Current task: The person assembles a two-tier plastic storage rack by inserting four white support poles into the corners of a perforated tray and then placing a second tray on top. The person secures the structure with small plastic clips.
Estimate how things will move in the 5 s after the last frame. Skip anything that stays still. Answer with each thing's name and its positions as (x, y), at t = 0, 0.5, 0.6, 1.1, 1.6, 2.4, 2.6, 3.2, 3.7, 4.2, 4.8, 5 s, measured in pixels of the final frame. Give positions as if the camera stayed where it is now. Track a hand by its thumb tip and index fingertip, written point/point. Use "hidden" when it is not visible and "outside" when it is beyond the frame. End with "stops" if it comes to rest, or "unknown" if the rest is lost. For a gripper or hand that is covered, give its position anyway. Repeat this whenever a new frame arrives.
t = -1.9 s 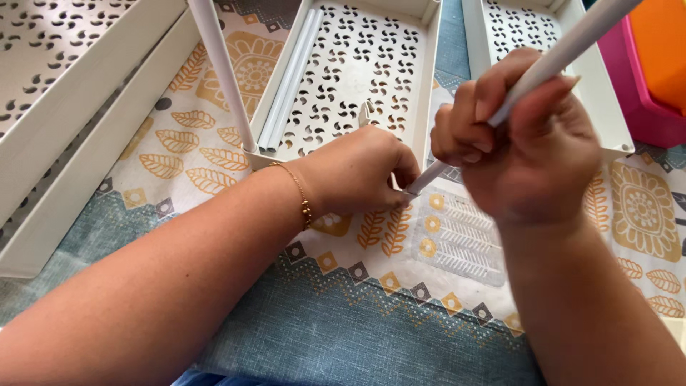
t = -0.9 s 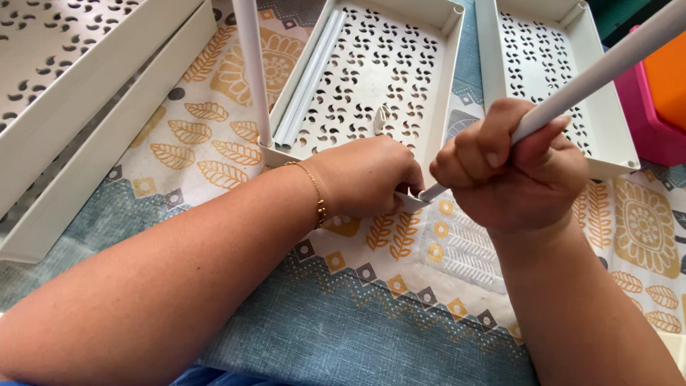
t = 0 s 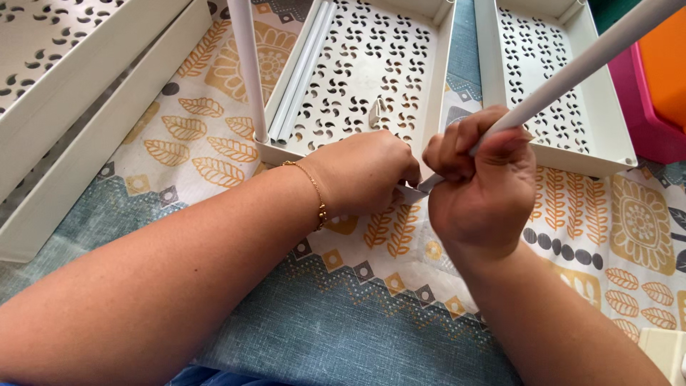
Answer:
white perforated tray: (361, 81) (359, 80) (357, 80) (362, 82) (357, 78) (356, 85) (362, 79) (381, 90) (377, 85) (386, 85) stops
white support pole: (531, 105) (526, 111) (530, 106) (529, 109) (523, 106) (519, 88) (519, 88) (479, 98) (522, 100) (498, 104) stops
left hand: (393, 194)/(415, 187) (393, 198)/(411, 187) (393, 199)/(411, 188) (390, 198)/(409, 188) (390, 197)/(407, 185) (406, 206)/(391, 188) (468, 173)/(461, 119) (472, 120)/(440, 163) (532, 149)/(497, 160) (491, 98)/(447, 163) (523, 112)/(481, 163) (530, 115)/(480, 161)
right hand: (523, 128)/(464, 157) (531, 121)/(486, 158) (512, 124)/(477, 146) (524, 122)/(486, 152) (525, 127)/(479, 133) (515, 102)/(484, 94) (423, 121)/(432, 102) (393, 166)/(432, 117) (409, 162)/(433, 120) (394, 170)/(445, 115) (420, 148)/(442, 118) (414, 146)/(432, 122)

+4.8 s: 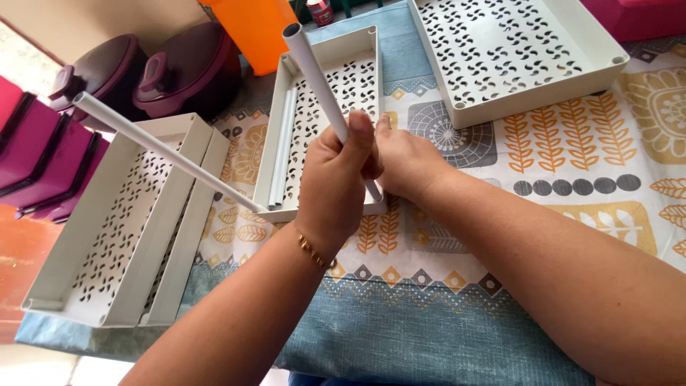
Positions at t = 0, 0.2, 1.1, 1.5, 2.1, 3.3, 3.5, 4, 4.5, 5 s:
white perforated tray: (319, 127) (319, 124) (320, 124) (319, 131) (317, 124) (320, 133) (327, 139) (322, 159) (331, 169) (319, 165)
white support pole: (338, 123) (339, 123) (336, 127) (339, 128) (336, 131) (336, 141) (316, 158) (192, 199) (162, 171) (143, 141)
left hand: (356, 118)/(370, 161) (366, 115)/(364, 161) (376, 128)/(373, 160) (373, 133)/(375, 156) (370, 143)/(349, 166) (364, 149)/(361, 158) (350, 178)/(344, 170) (216, 218)/(200, 194) (180, 193)/(161, 176) (285, 201)/(271, 164)
right hand: (371, 155)/(386, 118) (365, 157)/(380, 126) (365, 167)/(365, 156) (361, 161)/(368, 146) (371, 168)/(382, 131) (360, 161)/(376, 109) (358, 160)/(367, 135) (384, 184)/(349, 184) (381, 214)/(372, 211) (329, 211)/(340, 203)

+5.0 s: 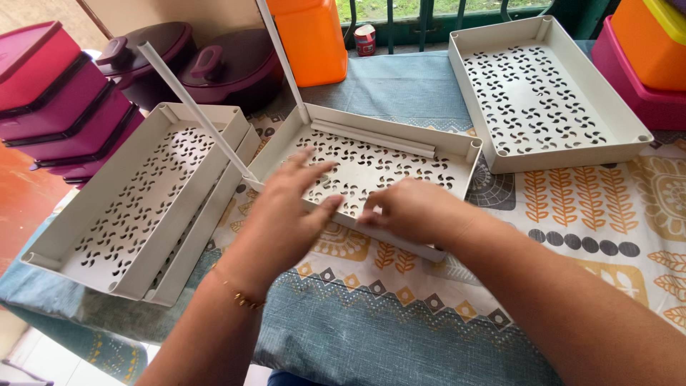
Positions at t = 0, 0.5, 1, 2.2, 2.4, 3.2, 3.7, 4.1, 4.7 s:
white perforated tray: (364, 175) (358, 174) (355, 177) (353, 170) (351, 170) (352, 169) (350, 169) stops
white support pole: (372, 140) (365, 143) (370, 150) (418, 132) (409, 133) (395, 149) (423, 151) (413, 158) (419, 146)
left hand: (338, 199)/(330, 163) (393, 204)/(393, 197) (416, 263)/(417, 247) (401, 245)/(411, 244) (401, 245)/(411, 244) (399, 247)/(412, 245) (401, 248)/(419, 240) (411, 247)/(422, 234) (406, 244)/(417, 237)
right hand: (367, 219)/(374, 214) (421, 177)/(417, 165) (436, 177)/(413, 158) (439, 122)/(448, 169) (431, 140)/(449, 181) (418, 185)/(437, 220) (424, 177)/(454, 200) (451, 149)/(435, 203) (455, 146)/(432, 175)

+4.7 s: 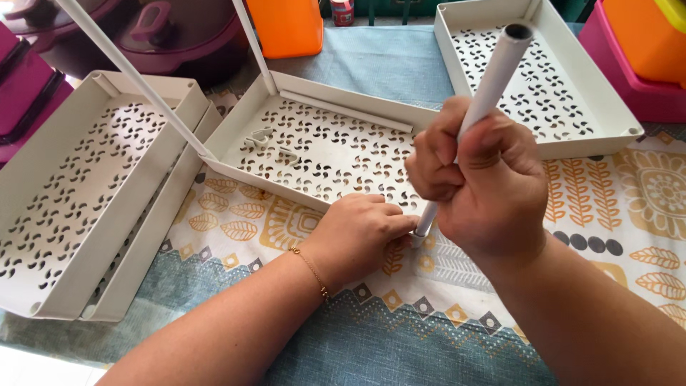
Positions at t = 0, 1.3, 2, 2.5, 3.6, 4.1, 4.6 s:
white support pole: (465, 134) (467, 130) (423, 131) (412, 133) (403, 127) (402, 135) (397, 128)
left hand: (402, 241)/(413, 233) (406, 234)/(420, 222) (432, 222)/(435, 166) (487, 176)/(464, 202) (482, 151)/(472, 186) (488, 162)/(472, 173) (484, 170)/(445, 189)
right hand: (496, 134)/(453, 168) (490, 129)/(444, 177) (432, 141)/(455, 122) (431, 146)/(458, 115) (427, 138)/(453, 120) (425, 141)/(456, 114) (430, 143)/(456, 125)

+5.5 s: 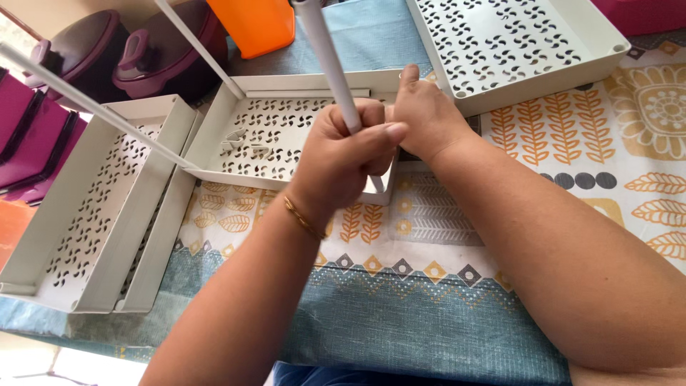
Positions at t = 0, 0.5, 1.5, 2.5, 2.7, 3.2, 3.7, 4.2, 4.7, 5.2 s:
white perforated tray: (300, 134) (299, 133) (297, 134) (298, 136) (299, 136) (311, 127) (332, 131) (332, 101) (327, 106) (296, 115)
white support pole: (345, 102) (346, 107) (353, 105) (360, 122) (361, 121) (353, 124) (306, 161) (226, 120) (234, 127) (237, 129)
white support pole: (308, 93) (308, 93) (308, 93) (308, 93) (308, 93) (308, 93) (308, 93) (308, 93) (308, 93) (334, 78)
left hand: (395, 127)/(363, 146) (379, 124)/(382, 138) (391, 103)/(397, 137) (402, 130)/(396, 149) (406, 147)/(386, 163) (388, 138)/(384, 164) (346, 187)/(348, 178) (253, 133)/(242, 123) (266, 147)/(247, 122) (270, 156)/(250, 126)
right hand: (390, 104)/(413, 81) (393, 101)/(414, 78) (387, 101)/(411, 71) (392, 106)/(410, 78) (388, 109)/(413, 79) (395, 128)/(397, 93) (430, 167)/(426, 152) (388, 154)/(393, 148) (391, 135)/(388, 127) (371, 142)/(370, 128)

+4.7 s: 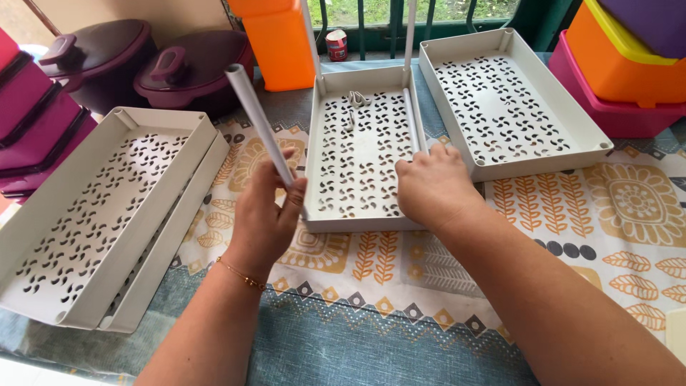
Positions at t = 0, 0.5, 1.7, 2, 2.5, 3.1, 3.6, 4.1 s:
white perforated tray: (364, 150) (347, 156) (348, 152) (348, 152) (353, 144) (338, 146) stops
white support pole: (275, 155) (284, 158) (241, 158) stops
white support pole: (413, 123) (374, 131) (393, 119) (443, 123) (452, 105) (392, 141) (372, 151) (356, 156)
left hand: (304, 179)/(289, 153) (310, 189)/(295, 158) (268, 171)/(232, 139) (355, 278)/(347, 250) (410, 227)/(401, 204) (402, 225)/(398, 218) stops
right hand: (413, 184)/(408, 177) (392, 188)/(390, 175) (406, 131)/(403, 121) (431, 102)/(424, 101) (462, 78)/(442, 92) (434, 88)/(419, 135) (409, 111)/(407, 157) (400, 130)/(396, 165)

